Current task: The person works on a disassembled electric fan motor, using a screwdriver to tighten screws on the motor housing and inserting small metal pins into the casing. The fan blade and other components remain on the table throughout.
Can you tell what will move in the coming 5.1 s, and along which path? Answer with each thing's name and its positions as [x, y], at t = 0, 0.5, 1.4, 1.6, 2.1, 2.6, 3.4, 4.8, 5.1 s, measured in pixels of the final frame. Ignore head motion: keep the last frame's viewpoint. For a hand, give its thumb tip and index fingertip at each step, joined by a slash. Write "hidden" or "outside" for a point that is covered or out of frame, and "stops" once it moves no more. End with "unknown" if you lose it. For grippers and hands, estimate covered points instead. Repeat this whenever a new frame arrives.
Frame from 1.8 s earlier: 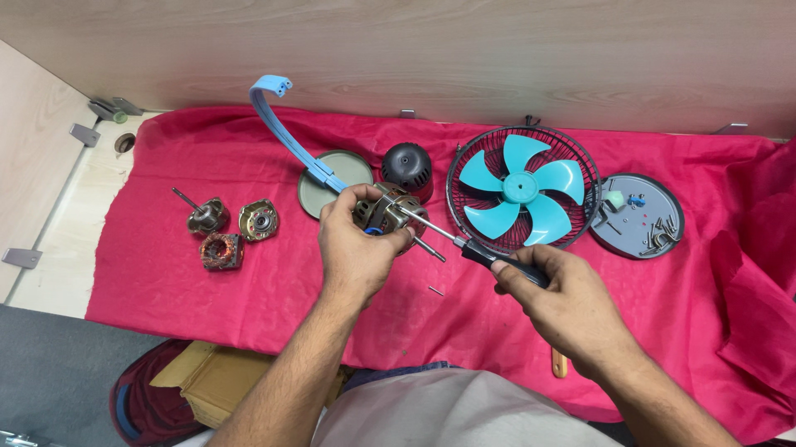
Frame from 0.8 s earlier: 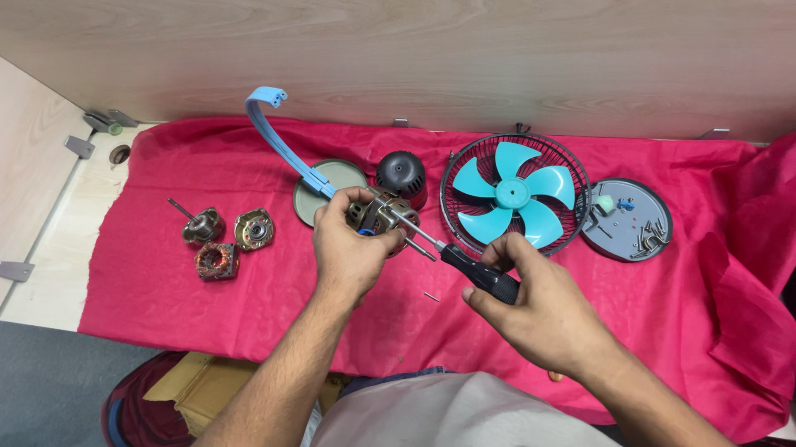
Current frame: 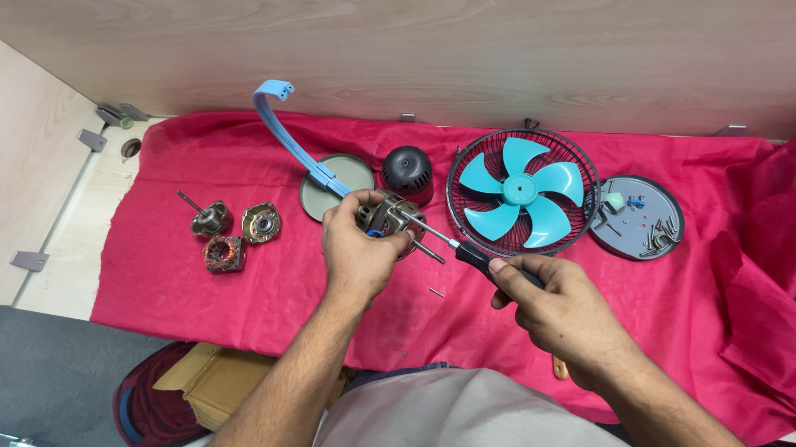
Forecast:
brass-coloured fan motor with shaft and wires: [392, 220] [386, 212] [398, 211] [398, 209] [397, 239] [413, 232] [375, 297] [354, 289] [370, 293]
black-handled screwdriver: [470, 253] [465, 253] [477, 271] [473, 271] [519, 266] [479, 237] [473, 288] [457, 282] [450, 284]
left hand: [408, 239]/[378, 201] [405, 234]/[357, 179] [417, 234]/[394, 187] [417, 234]/[387, 184] [390, 235]/[391, 225] [392, 232]/[410, 221] [382, 290]/[376, 279] [345, 274]/[359, 278] [364, 280]/[374, 280]
right hand: [494, 260]/[499, 301] [490, 271]/[490, 290] [503, 272]/[480, 295] [500, 268]/[476, 291] [488, 286]/[498, 285] [443, 253]/[447, 241] [453, 305]/[460, 299] [456, 292]/[462, 285] [449, 293]/[455, 286]

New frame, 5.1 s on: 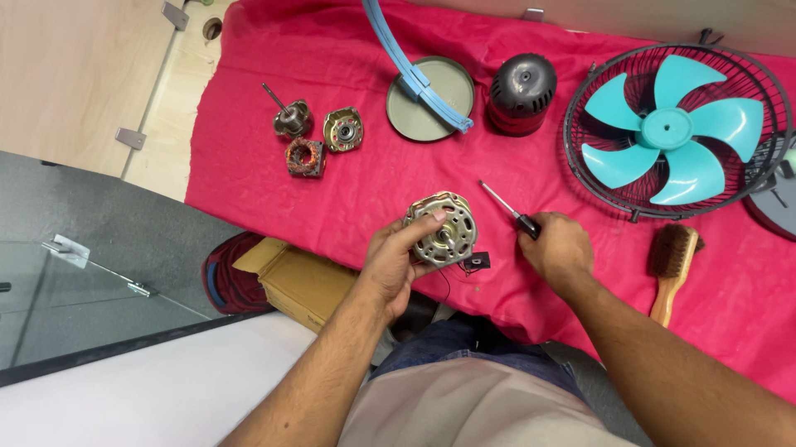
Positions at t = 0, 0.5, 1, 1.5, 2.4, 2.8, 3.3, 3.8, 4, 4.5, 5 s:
brass-coloured fan motor with shaft and wires: [442, 230] [479, 201] [519, 181] [534, 196] [537, 214] [534, 214] [537, 218] [552, 231] [555, 240] [555, 238] [526, 243]
black-handled screwdriver: [525, 222] [532, 226] [682, 97] [629, 126] [589, 151] [574, 158] [613, 152] [642, 198] [663, 211] [671, 235] [586, 245]
long thin metal screw: [523, 218] [543, 187] [579, 133] [564, 159] [564, 182] hidden hidden hidden hidden hidden hidden
left hand: [438, 216]/[446, 214] [471, 179]/[484, 183] [527, 176]/[526, 116] [549, 209]/[552, 145] [551, 223]/[557, 168] [545, 219]/[551, 169] [543, 222]/[552, 168] [547, 217]/[562, 185] [550, 205]/[581, 219] [550, 218]/[551, 196] [517, 229]/[513, 204]
right hand: [522, 233]/[530, 226] [521, 238]/[539, 231] [591, 144]/[608, 136] [581, 166]/[596, 168] [577, 187]/[582, 178] [583, 198]/[586, 178] [589, 189]/[607, 189] [573, 237]/[611, 224] [569, 247]/[607, 219] [614, 251]/[609, 238] [570, 259]/[582, 243]

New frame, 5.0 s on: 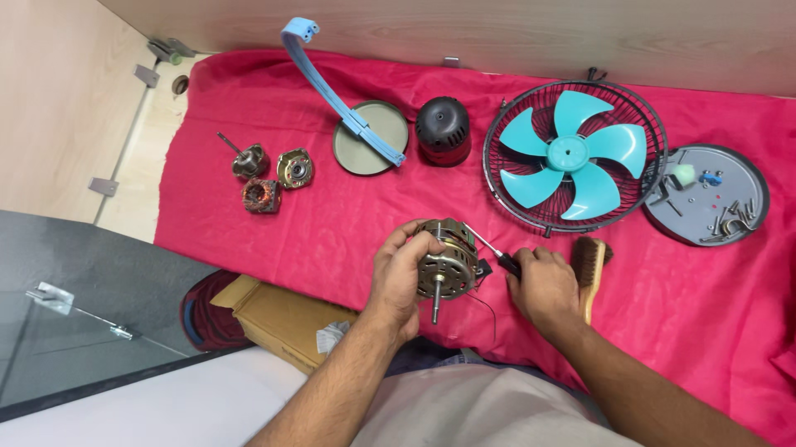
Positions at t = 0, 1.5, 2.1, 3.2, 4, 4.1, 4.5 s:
brass-coloured fan motor with shaft and wires: [445, 258] [531, 217] [468, 185] [468, 186] [463, 193] [463, 196] [457, 190]
black-handled screwdriver: [504, 260] [522, 272] stops
small metal nut: hidden [704, 142] [513, 152] [514, 168] [504, 179] stops
left hand: [433, 246]/[435, 225] [537, 228]/[531, 172] [495, 211]/[474, 144] [504, 215]/[477, 144] [495, 221]/[467, 158] [494, 223]/[466, 162] [489, 219]/[455, 166]
right hand: [509, 276]/[519, 261] [722, 149]/[709, 146] [533, 170]/[521, 152] [525, 178]/[522, 159] [510, 189]/[511, 173] [506, 190]/[508, 175] [501, 186]/[510, 183]

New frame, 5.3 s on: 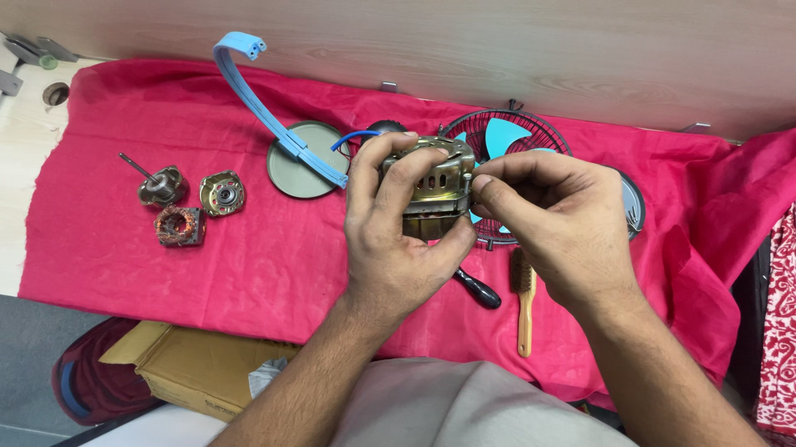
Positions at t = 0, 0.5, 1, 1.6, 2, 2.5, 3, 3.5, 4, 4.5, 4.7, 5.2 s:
brass-coloured fan motor with shaft and wires: [433, 187] [431, 188] [432, 187] [430, 184] [367, 204] [331, 238] [336, 243] [339, 249] [318, 256] [322, 260] [318, 261] [307, 264]
left hand: [459, 215]/[436, 163] [459, 218]/[439, 159] [458, 219]/[438, 166] [455, 217]/[431, 164] [390, 219]/[360, 177] [351, 249]/[323, 216] [357, 256]/[329, 221] [358, 265]/[334, 226] [342, 269]/[312, 241] [340, 276]/[314, 245] [336, 277]/[310, 247] [327, 277]/[297, 251]
right hand: [484, 185]/[480, 174] [483, 186]/[481, 185] [477, 190]/[484, 186] [489, 182]/[481, 175] [541, 195]/[541, 187] [517, 249]/[514, 244] [520, 260]/[517, 254] [421, 316]/[414, 310] [496, 325]/[495, 317] [508, 339]/[509, 329] [510, 338]/[510, 330] [506, 333]/[507, 325]

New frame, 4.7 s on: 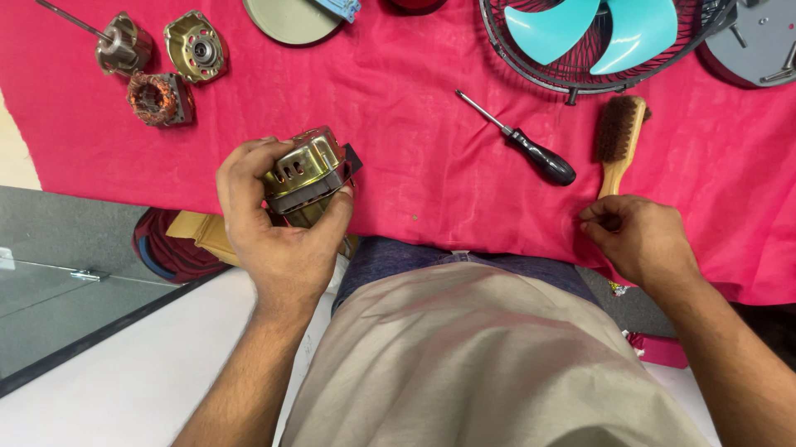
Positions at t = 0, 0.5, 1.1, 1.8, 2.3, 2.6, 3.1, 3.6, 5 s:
brass-coloured fan motor with shaft and wires: [306, 176] [293, 180] [236, 186] [231, 222] [226, 204] [263, 155] [386, 77] outside [434, 22]
small metal nut: hidden hidden hidden hidden [349, 164] [397, 95] outside outside outside
left hand: [339, 193]/[288, 159] [327, 192]/[273, 166] [275, 193]/[210, 173] [270, 226]/[199, 199] [272, 212]/[198, 176] [322, 179]/[228, 115] unknown
right hand: [584, 228]/[585, 215] [579, 222]/[582, 210] [516, 210]/[518, 199] [356, 200]/[354, 190] [351, 159]/[348, 157] [423, 98]/[408, 93] outside outside [620, 39]/outside

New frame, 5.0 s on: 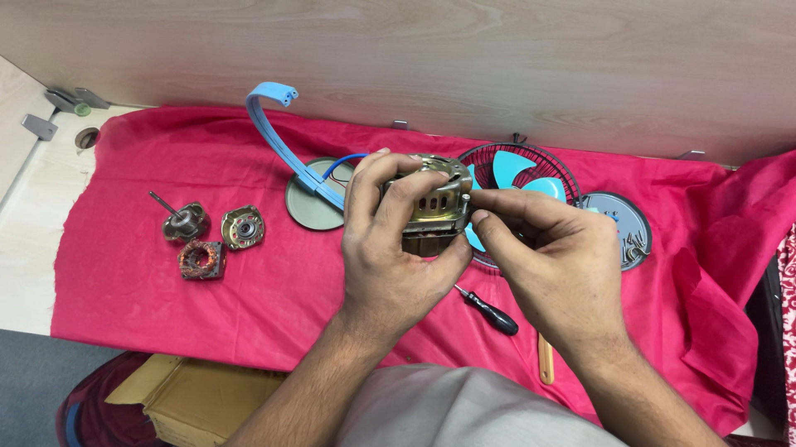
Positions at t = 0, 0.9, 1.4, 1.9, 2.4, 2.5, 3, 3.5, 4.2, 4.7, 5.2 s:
brass-coloured fan motor with shaft and wires: [430, 205] [425, 207] [421, 212] [410, 214] [408, 214] [409, 214] [391, 214] [420, 228] [417, 250] [392, 264] [384, 253]
black-handled screwdriver: [473, 299] [473, 299] [473, 299] [473, 299] [473, 299] [473, 299] [473, 299] [473, 299] [473, 295] [474, 291] [479, 281]
small metal nut: [466, 196] [460, 200] [454, 205] [442, 209] [439, 210] [439, 210] hidden hidden hidden hidden hidden
left hand: [460, 228]/[439, 176] [453, 233]/[432, 182] [447, 237]/[427, 185] [439, 237]/[416, 191] [440, 241]/[413, 193] [440, 239]/[415, 194] [422, 229]/[385, 183] [446, 236]/[431, 200] [445, 273]/[419, 229] [415, 277]/[391, 243] [407, 255]/[376, 227]
right hand: [483, 216]/[474, 197] [484, 223]/[468, 206] [475, 229]/[464, 215] [467, 232]/[452, 212] [459, 234]/[449, 209] [457, 234]/[445, 208] [454, 251]/[460, 191] [444, 263]/[448, 201] [445, 274]/[438, 227] [491, 317]/[498, 298] [486, 293]/[488, 279]

